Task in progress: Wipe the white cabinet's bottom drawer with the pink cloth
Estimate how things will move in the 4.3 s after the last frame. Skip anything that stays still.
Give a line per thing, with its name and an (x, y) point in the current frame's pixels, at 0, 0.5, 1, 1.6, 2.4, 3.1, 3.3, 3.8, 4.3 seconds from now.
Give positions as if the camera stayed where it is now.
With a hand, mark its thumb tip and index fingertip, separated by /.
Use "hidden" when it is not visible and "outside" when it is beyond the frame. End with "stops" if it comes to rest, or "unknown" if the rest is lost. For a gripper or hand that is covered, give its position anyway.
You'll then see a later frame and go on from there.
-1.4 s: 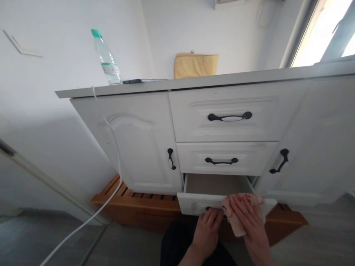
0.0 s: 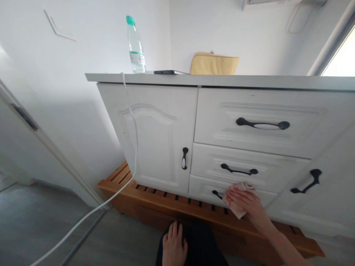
pink cloth: (237, 199) (277, 202) (195, 186) (232, 199) (238, 210) (193, 190) (189, 193) (188, 202) (222, 214)
right hand: (241, 203)/(229, 196) (269, 205)/(271, 194) (199, 186)/(192, 179) (237, 198)/(228, 194) (245, 221)/(240, 209) (197, 187)/(191, 180) (192, 193)/(186, 187) (187, 199)/(184, 199) (224, 212)/(217, 210)

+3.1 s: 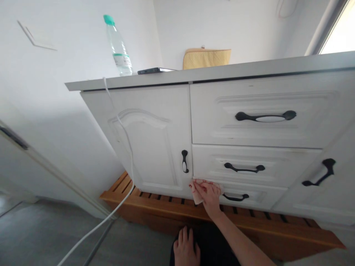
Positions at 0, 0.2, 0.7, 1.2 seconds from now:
pink cloth: (197, 192) (194, 195) (194, 204) (230, 212)
right hand: (201, 188)/(195, 181) (197, 194)/(190, 189) (192, 201)/(190, 201) (232, 210)/(224, 208)

